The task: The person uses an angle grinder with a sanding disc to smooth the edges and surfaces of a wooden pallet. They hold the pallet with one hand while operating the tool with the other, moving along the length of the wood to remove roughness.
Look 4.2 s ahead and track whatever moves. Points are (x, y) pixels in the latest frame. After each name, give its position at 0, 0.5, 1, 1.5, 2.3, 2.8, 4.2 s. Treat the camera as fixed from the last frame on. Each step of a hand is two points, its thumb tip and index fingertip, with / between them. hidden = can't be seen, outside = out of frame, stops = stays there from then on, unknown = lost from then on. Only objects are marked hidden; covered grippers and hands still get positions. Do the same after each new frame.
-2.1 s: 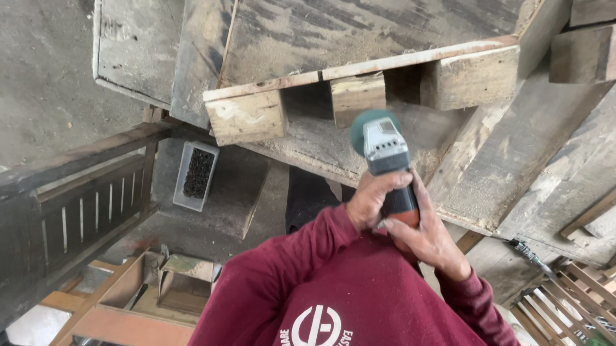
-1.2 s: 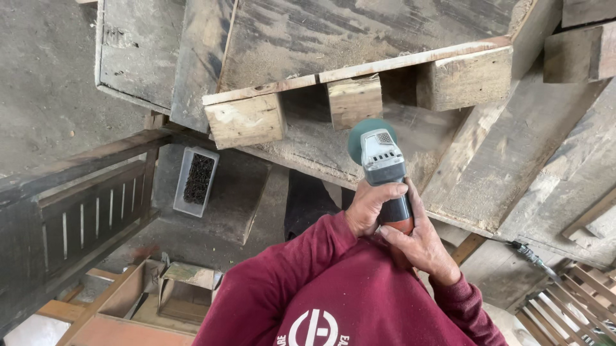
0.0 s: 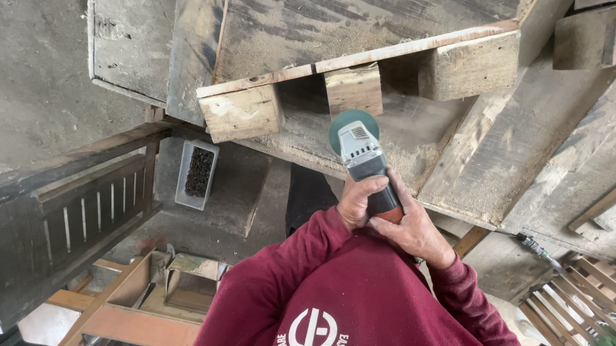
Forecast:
angle grinder with green sanding disc: (370, 172) (399, 161) (368, 160) (362, 141) (392, 128) (391, 141) (258, 166)
left hand: (382, 180)/(383, 165) (413, 170)/(416, 158) (384, 163)/(385, 153) (376, 146)/(378, 139) (404, 136)/(407, 129) (406, 147)/(408, 138) (262, 166)/(273, 154)
right hand: (374, 223)/(392, 168) (394, 214)/(424, 159) (376, 213)/(394, 157) (370, 195)/(386, 140) (390, 187)/(416, 132) (388, 194)/(418, 140) (288, 209)/(277, 149)

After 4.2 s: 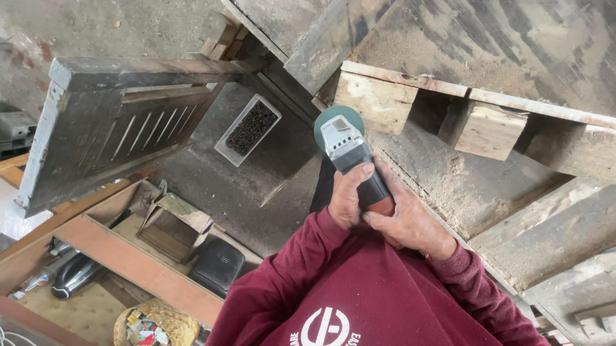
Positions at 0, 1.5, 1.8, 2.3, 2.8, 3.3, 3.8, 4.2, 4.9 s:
angle grinder with green sanding disc: (356, 163) (419, 184) (358, 164) (400, 172) (390, 157) (371, 138) (366, 162) (362, 126) (379, 163)
left hand: (367, 168)/(374, 159) (435, 192)/(435, 177) (371, 169)/(375, 158) (415, 178)/(414, 164) (405, 161)/(405, 148) (385, 135)/(388, 129) (380, 164)/(381, 153) (376, 124)/(380, 118) (394, 164)/(394, 152)
right hand: (369, 218)/(380, 156) (415, 238)/(442, 179) (375, 216)/(381, 154) (406, 221)/(424, 164) (397, 211)/(417, 151) (383, 188)/(394, 134) (384, 214)/(387, 157) (377, 179)/(388, 123) (389, 217)/(401, 155)

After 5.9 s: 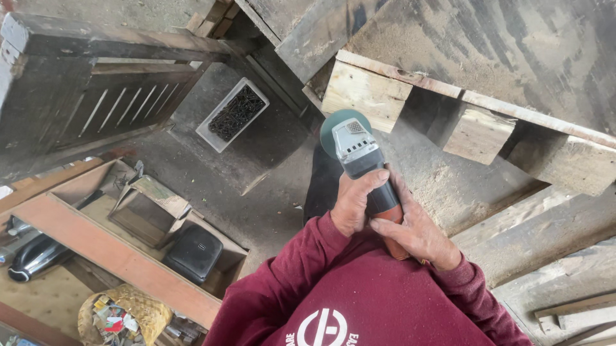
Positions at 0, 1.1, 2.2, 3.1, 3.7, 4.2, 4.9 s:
angle grinder with green sanding disc: (367, 169) (383, 143) (408, 150) (385, 138) (430, 166) (350, 146) (403, 168)
left hand: (382, 175)/(384, 165) (397, 150)/(399, 139) (419, 159)/(424, 149) (397, 141)/(403, 135) (445, 173)/(449, 165) (360, 151)/(373, 147) (415, 175)/(419, 166)
right hand: (375, 224)/(388, 164) (373, 199)/(406, 144) (396, 204)/(435, 153) (380, 193)/(410, 137) (414, 217)/(454, 167) (357, 207)/(377, 147) (397, 220)/(429, 169)

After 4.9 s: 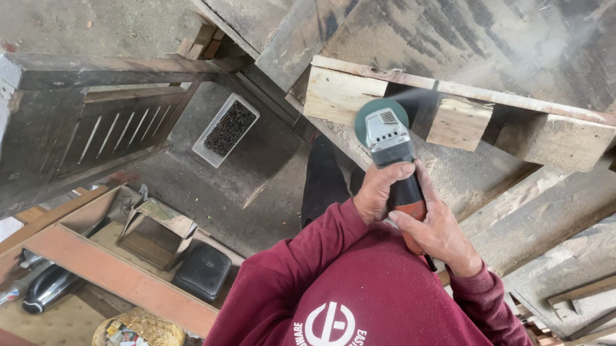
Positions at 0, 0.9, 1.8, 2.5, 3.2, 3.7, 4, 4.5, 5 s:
angle grinder with green sanding disc: (395, 161) (359, 168) (397, 169) (357, 151) (409, 164) (381, 151) (365, 140) (353, 153) (360, 170)
left hand: (406, 167)/(410, 158) (372, 173)/(379, 165) (410, 180)/(413, 169) (368, 155)/(375, 147) (424, 175)/(425, 163) (397, 157)/(398, 147) (378, 149)/(382, 145) (368, 161)/(372, 154) (373, 181)/(375, 172)
right hand: (394, 214)/(421, 160) (367, 224)/(384, 164) (388, 226)/(416, 170) (362, 205)/(383, 148) (402, 220)/(431, 166) (379, 206)/(405, 149) (363, 199)/(387, 145) (347, 208)/(375, 156) (359, 225)/(381, 171)

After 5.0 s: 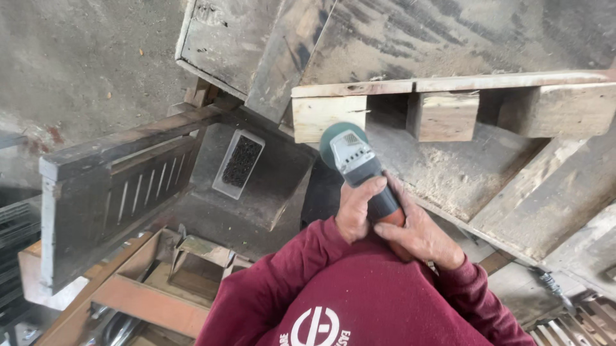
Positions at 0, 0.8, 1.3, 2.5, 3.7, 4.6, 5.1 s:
angle grinder with green sanding disc: (366, 176) (463, 162) (474, 169) (487, 172) (469, 147) (508, 164) (520, 172)
left hand: (380, 184)/(381, 174) (482, 168)/(478, 160) (496, 179)/(491, 172) (510, 179)/(503, 170) (491, 150)/(488, 152) (530, 166)/(525, 159) (543, 183)/(536, 177)
right hand: (378, 229)/(387, 171) (463, 218)/(486, 165) (479, 228)/(498, 175) (490, 227)/(509, 173) (483, 205)/(498, 149) (502, 214)/(532, 160) (511, 228)/(539, 176)

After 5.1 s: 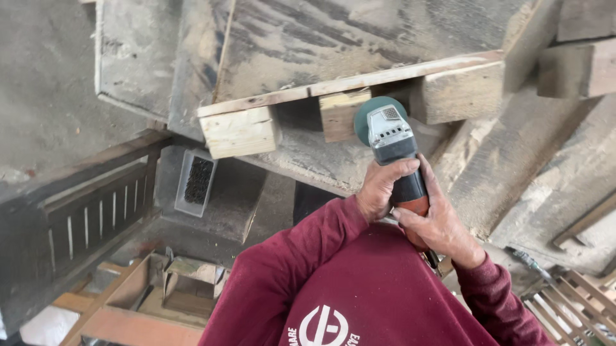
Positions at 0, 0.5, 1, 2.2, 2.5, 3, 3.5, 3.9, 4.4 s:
angle grinder with green sanding disc: (398, 158) (459, 157) (465, 136) (482, 122) (475, 127) (472, 132) (479, 134) (473, 143) (476, 120)
left hand: (410, 167)/(414, 160) (480, 168)/(477, 159) (491, 135)/(485, 127) (506, 121)/(500, 114) (501, 123)/(495, 117) (497, 135)/(489, 129) (503, 143)/(497, 136) (497, 157)/(490, 150) (496, 127)/(489, 122)
right hand: (397, 214)/(423, 157) (450, 211)/(481, 160) (462, 187)/(489, 132) (480, 172)/(504, 119) (476, 174)/(501, 118) (470, 186)/(492, 133) (481, 193)/(499, 142) (476, 203)/(495, 149) (482, 178)/(504, 121)

